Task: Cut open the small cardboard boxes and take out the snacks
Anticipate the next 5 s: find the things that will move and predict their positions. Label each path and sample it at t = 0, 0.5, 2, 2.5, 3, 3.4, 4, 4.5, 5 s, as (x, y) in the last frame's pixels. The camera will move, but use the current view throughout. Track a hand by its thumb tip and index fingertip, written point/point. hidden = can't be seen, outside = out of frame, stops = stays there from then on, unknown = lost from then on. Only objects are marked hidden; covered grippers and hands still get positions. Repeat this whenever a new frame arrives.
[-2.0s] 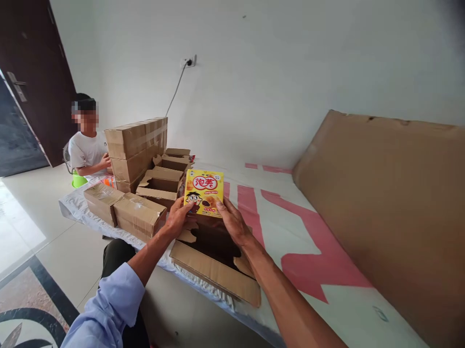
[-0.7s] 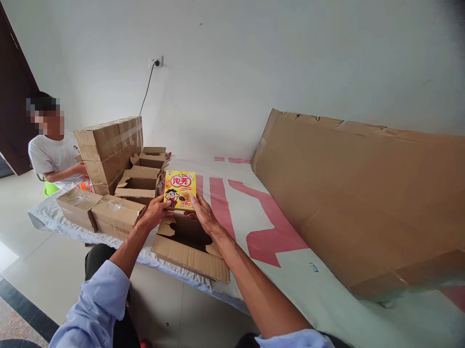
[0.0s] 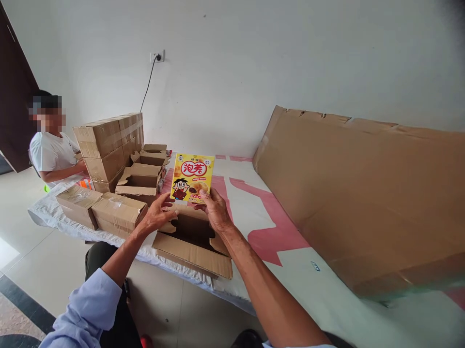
yellow snack box: (192, 180) (215, 187) (231, 212) (228, 214) (225, 216) (223, 217) (226, 209) (171, 186) (168, 173)
small open cardboard box: (193, 240) (195, 241) (184, 258) (184, 258) (184, 258) (184, 258) (182, 203) (148, 184) (149, 175)
small open cardboard box: (139, 182) (139, 182) (148, 173) (154, 165) (158, 160) stops
left hand: (179, 213)/(176, 195) (175, 236)/(179, 229) (141, 184)/(143, 176) (149, 174)/(150, 166) (156, 173)/(156, 162) (188, 202)/(191, 197) (167, 213)/(172, 216) (143, 192)/(145, 192) (150, 183)/(150, 180)
right hand: (200, 189)/(197, 188) (224, 197)/(223, 194) (241, 221)/(245, 217) unknown

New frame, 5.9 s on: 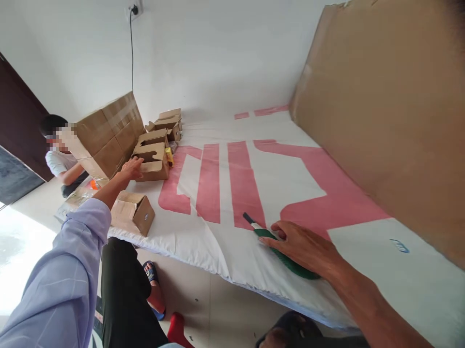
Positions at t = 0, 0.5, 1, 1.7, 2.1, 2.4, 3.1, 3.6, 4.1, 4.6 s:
small taped cardboard box: (132, 213) (127, 217) (159, 231) (168, 240) (164, 245) (158, 248) (157, 252) (160, 250) (163, 246) (167, 247)
green utility knife: (276, 245) (267, 233) (267, 218) (261, 212) (215, 217) (208, 212) (175, 218) (168, 216) (189, 219) (273, 227)
left hand: (141, 177)/(143, 163) (130, 199)/(129, 191) (175, 209)/(166, 203) (147, 210)/(151, 207) (152, 218)/(154, 212) (152, 223)/(155, 220) (155, 229)/(160, 218) (155, 228)/(162, 217) stops
right hand: (262, 234)/(273, 236) (265, 232)/(270, 238) (263, 222)/(267, 225) (260, 217)/(260, 218) (216, 219)/(223, 227) (209, 218)/(216, 221) (179, 218)/(185, 223) (175, 214)/(181, 221) (197, 218)/(208, 227) (278, 225)/(282, 221)

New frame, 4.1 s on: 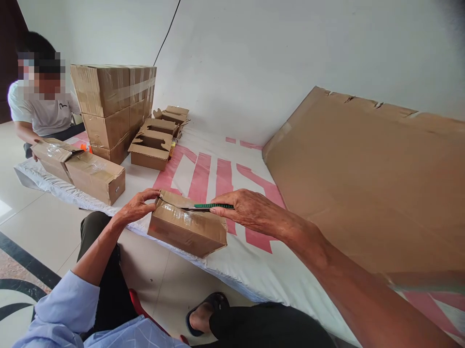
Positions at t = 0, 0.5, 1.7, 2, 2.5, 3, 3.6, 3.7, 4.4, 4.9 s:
small taped cardboard box: (187, 225) (191, 226) (195, 223) (196, 227) stops
green utility knife: (209, 207) (278, 228) (295, 262) (300, 271) stops
left hand: (157, 209)/(168, 200) (159, 208)/(168, 198) (166, 239)/(170, 188) (172, 232)/(173, 189) (190, 183)/(187, 185) (187, 181)/(184, 181) (184, 241)/(192, 194) (185, 241)/(191, 195) (179, 240)/(190, 197) (185, 245)/(188, 194)
right hand: (211, 207)/(214, 218) (270, 227)/(267, 225) (217, 200)/(216, 205) (219, 205)/(215, 206) (219, 207)/(215, 207) (219, 205)/(215, 203) (213, 225)/(223, 201) (229, 222)/(227, 203) (213, 223)/(206, 219) (208, 224)/(201, 208)

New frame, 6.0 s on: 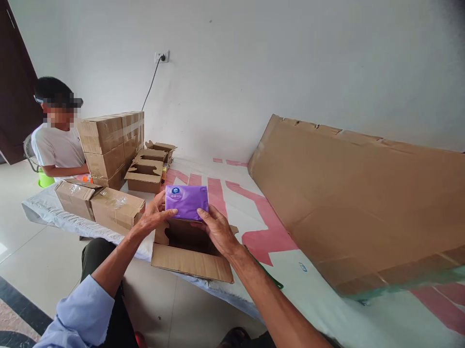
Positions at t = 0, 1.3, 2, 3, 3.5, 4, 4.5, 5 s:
small taped cardboard box: (193, 247) (193, 247) (188, 196) (147, 188) (147, 186) (146, 184) (144, 181) (148, 171)
purple soft packet: (187, 202) (197, 202) (234, 203) hidden hidden hidden hidden hidden
green utility knife: (269, 276) (269, 276) (269, 276) (269, 276) (269, 276) (260, 244) (270, 244) (263, 236)
right hand: (197, 208)/(194, 205) (207, 208)/(209, 204) (229, 215)/(237, 215) (155, 188)/(156, 187) (190, 209)/(189, 199) (236, 243)/(234, 240) (235, 243)/(232, 239) (239, 243)/(235, 242)

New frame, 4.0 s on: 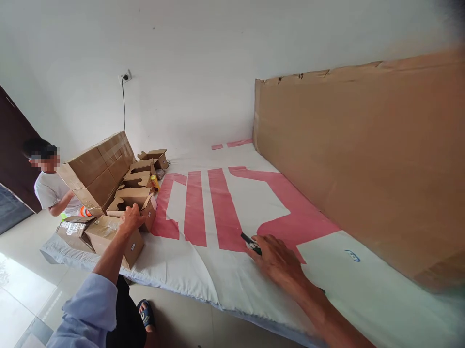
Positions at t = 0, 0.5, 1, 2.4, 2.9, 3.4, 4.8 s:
small taped cardboard box: (134, 207) (134, 204) (138, 191) stops
small taped cardboard box: (116, 240) (116, 240) (116, 240) (117, 245) (143, 250) (174, 253) (178, 257)
green utility knife: (260, 251) (262, 251) (259, 245) (269, 264) hidden hidden (196, 260)
left hand: (145, 217)/(138, 212) (143, 217)/(140, 212) (146, 202)/(144, 199) (111, 228)/(109, 222) (133, 241)/(130, 237) (140, 245)/(139, 242) (146, 250)/(147, 243)
right hand: (253, 247)/(251, 242) (249, 247)/(246, 244) (253, 247)/(250, 246) (264, 254)/(275, 263) unknown

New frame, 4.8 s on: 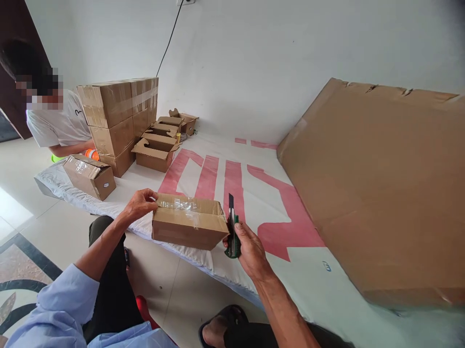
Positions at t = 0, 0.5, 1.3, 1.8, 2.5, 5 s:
small taped cardboard box: (189, 221) (190, 223) (189, 227) (195, 231) (198, 230) (203, 224)
green utility knife: (232, 230) (234, 228) (168, 196) (175, 197) (171, 195) hidden
left hand: (157, 207)/(158, 201) (159, 206)/(161, 202) (163, 196)/(164, 197) (167, 198)/(169, 199) (166, 198)/(169, 197) (172, 215)/(182, 206)
right hand: (235, 222)/(227, 229) (230, 219)/(230, 226) (166, 205)/(172, 204) (172, 204)/(177, 206) (172, 198)/(174, 204) unknown

